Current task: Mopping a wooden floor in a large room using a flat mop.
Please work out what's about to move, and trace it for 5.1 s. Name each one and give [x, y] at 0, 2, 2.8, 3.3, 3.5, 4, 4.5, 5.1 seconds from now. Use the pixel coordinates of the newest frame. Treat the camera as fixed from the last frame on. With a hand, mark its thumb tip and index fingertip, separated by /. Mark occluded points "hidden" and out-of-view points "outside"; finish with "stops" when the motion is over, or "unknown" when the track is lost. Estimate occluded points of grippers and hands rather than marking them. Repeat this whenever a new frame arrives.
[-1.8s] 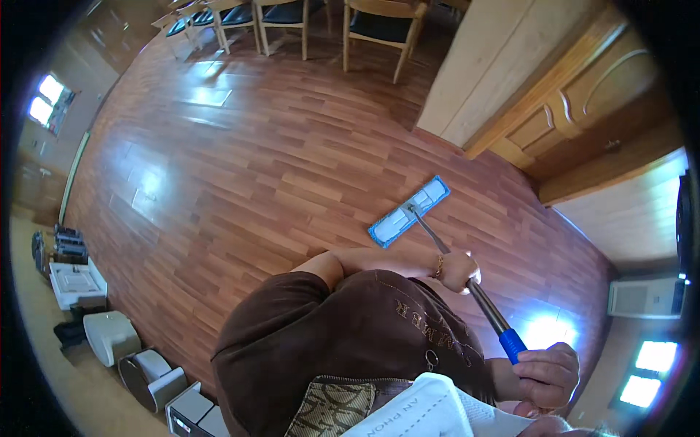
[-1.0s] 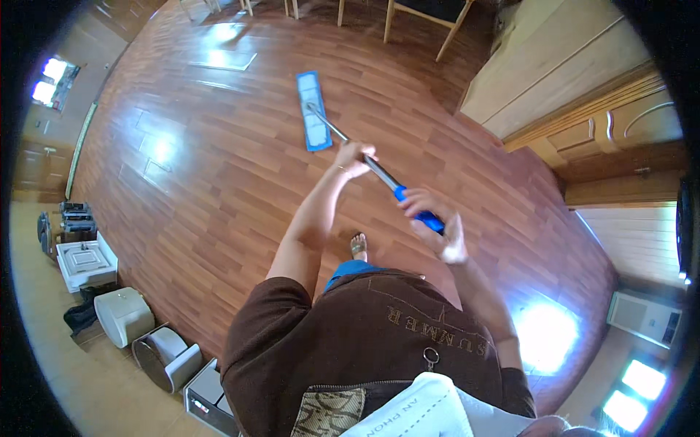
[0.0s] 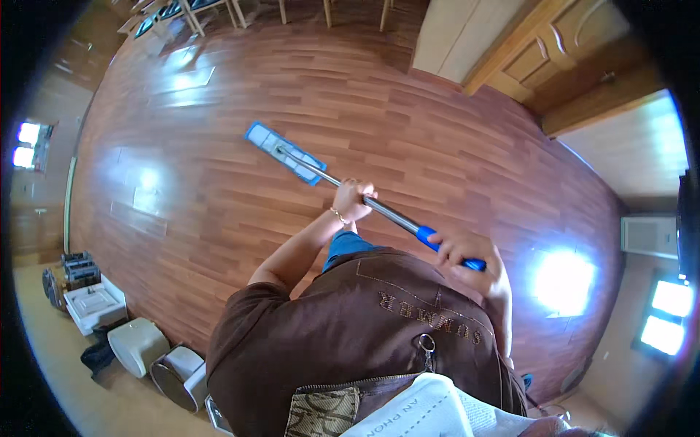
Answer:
blue flat mop with metal handle: [284, 153] [166, 227] [215, 308] [316, 333] [318, 345] [229, 336] [178, 347] [208, 397]
left hand: [375, 195]/[364, 199] [245, 231]/[236, 233] [318, 296]/[312, 297] [422, 343]/[416, 340] [427, 362]/[420, 358] [336, 318]/[331, 317] [237, 315]/[234, 322] [247, 351]/[247, 355]
right hand: [454, 274]/[453, 269] [237, 313]/[242, 314] [377, 408]/[383, 410] outside outside outside [254, 401]/[255, 396] [254, 417]/[258, 411]

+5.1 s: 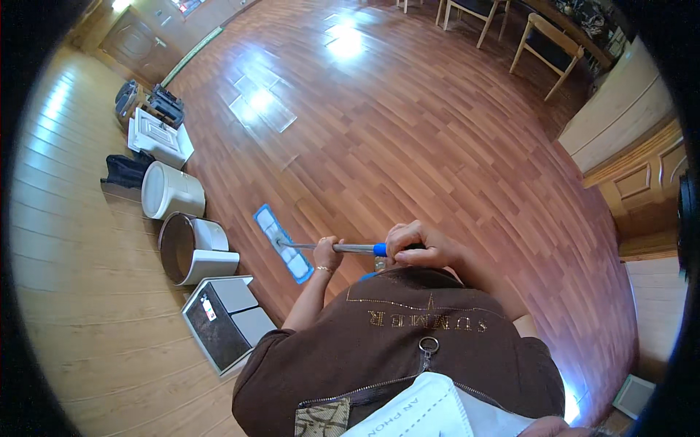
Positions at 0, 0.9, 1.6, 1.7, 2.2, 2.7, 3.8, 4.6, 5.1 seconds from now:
blue flat mop with metal handle: [282, 243] [468, 240] [478, 244] [469, 240] [441, 219] [431, 204] [481, 32] [448, 61] [400, 166]
left hand: [344, 241]/[337, 247] [430, 231]/[420, 220] [278, 340]/[235, 219] [246, 336]/[190, 227] [202, 250]/[203, 228] [239, 120]/[249, 121] outside outside [263, 146]/[264, 133]
right hand: [399, 262]/[400, 262] [479, 425]/[479, 411] [350, 265]/[356, 258] [349, 261]/[360, 252] [351, 238]/[357, 235] [358, 197]/[362, 196] [474, 71]/[472, 79] [446, 98]/[443, 108] [391, 177]/[393, 181]

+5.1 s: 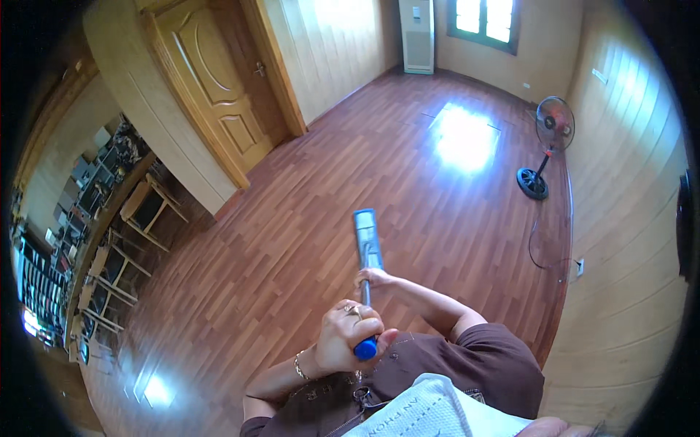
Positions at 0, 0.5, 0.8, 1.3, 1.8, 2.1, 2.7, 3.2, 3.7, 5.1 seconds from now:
blue flat mop with metal handle: [369, 247] [366, 244] [361, 242] [370, 210] [386, 216] [388, 215] [364, 161] [316, 174] [299, 216] [320, 173]
left hand: [393, 332]/[380, 331] [435, 243]/[428, 236] [417, 244]/[406, 239] [385, 238]/[381, 231] [356, 236]/[357, 231] [348, 225]/[349, 223] [349, 172]/[349, 168] [334, 177]/[331, 174] [337, 184]/[331, 183] [332, 174]/[330, 173]
right hand: [359, 290]/[362, 288] [370, 279]/[370, 276] [362, 276]/[362, 274] [366, 239]/[367, 238] [372, 235]/[375, 235] [373, 233]/[376, 231] [367, 194]/[368, 191] [331, 209]/[332, 206] [329, 251]/[326, 251] [319, 195]/[321, 198]

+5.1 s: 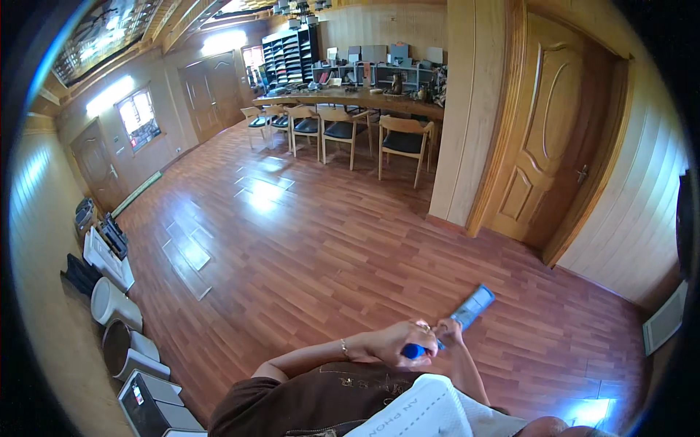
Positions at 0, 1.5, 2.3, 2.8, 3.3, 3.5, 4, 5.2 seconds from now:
blue flat mop with metal handle: [462, 318] [362, 246] [315, 236] [272, 253] [315, 239] [355, 222] [387, 201] [317, 162]
left hand: [422, 364]/[425, 357] [410, 292]/[420, 282] [384, 290]/[378, 288] [331, 283]/[323, 290] [373, 281]/[364, 283] [413, 279]/[407, 274] [433, 255]/[430, 252] [356, 188]/[354, 185]
right hand: [440, 323]/[438, 327] [429, 271]/[435, 239] [385, 217]/[391, 221] [359, 236]/[358, 237] [420, 222]/[410, 223] [471, 230]/[456, 229] [474, 211]/[469, 215] [376, 145]/[378, 151]

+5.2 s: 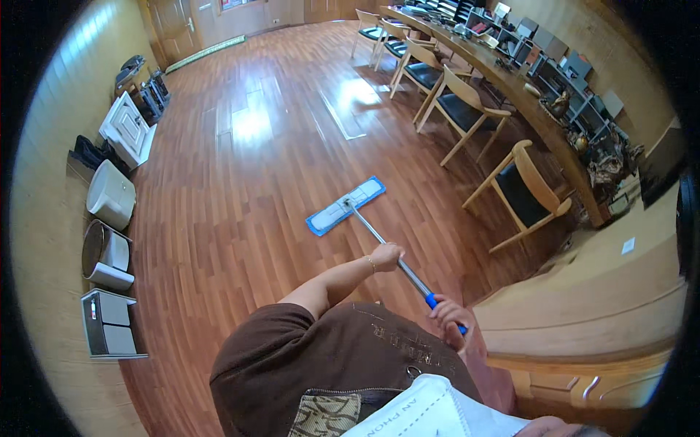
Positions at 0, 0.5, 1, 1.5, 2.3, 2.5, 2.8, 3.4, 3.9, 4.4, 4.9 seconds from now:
blue flat mop with metal handle: [347, 205] [356, 157] [354, 139] [331, 103] [315, 87] [331, 83] [362, 78] [362, 70] [309, 64] [289, 61] [333, 52]
left hand: [396, 265]/[396, 259] [420, 214]/[405, 212] [438, 204]/[432, 201] [387, 156]/[388, 154] [359, 121]/[353, 125] [374, 118]/[369, 122] [401, 122]/[396, 123] [400, 114]/[397, 113] [354, 88]/[352, 91] [333, 86]/[330, 90] [374, 85]/[371, 86]
right hand: [448, 325]/[442, 328] [464, 222]/[464, 228] [506, 177]/[508, 176] [402, 122]/[408, 128] [382, 99]/[384, 96] [400, 91]/[402, 89] [420, 91]/[424, 89] [408, 80]/[409, 82] [365, 59]/[368, 58] [351, 55]/[352, 53] [366, 46]/[371, 44]

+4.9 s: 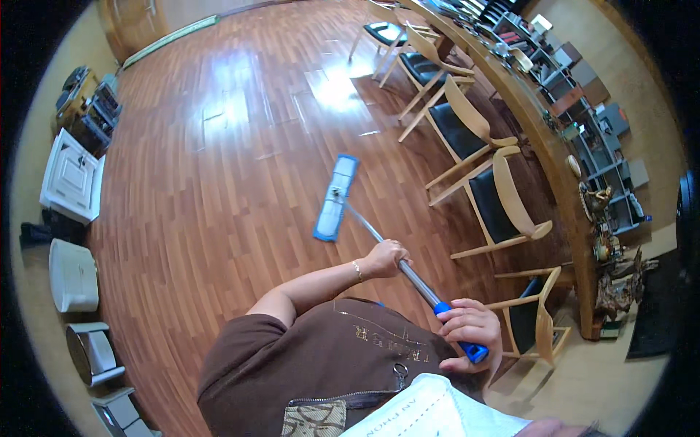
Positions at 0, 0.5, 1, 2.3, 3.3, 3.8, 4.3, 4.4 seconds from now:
blue flat mop with metal handle: [336, 198] [373, 174] [347, 115] [329, 66] [297, 30] [285, 39] [319, 21] [323, 21]
left hand: [408, 265]/[401, 264] [424, 248]/[421, 244] [382, 165]/[372, 168] [376, 128]/[373, 127] [340, 60]/[334, 64] [316, 66]/[311, 69] [358, 61]/[356, 60] [361, 61]/[361, 60]
right hand: [440, 364]/[452, 342] [464, 306]/[471, 294] [444, 174]/[450, 165] [365, 82]/[377, 83] [368, 24]/[371, 22] [353, 30]/[354, 29] [367, 13]/[368, 10] [362, 8]/[364, 7]

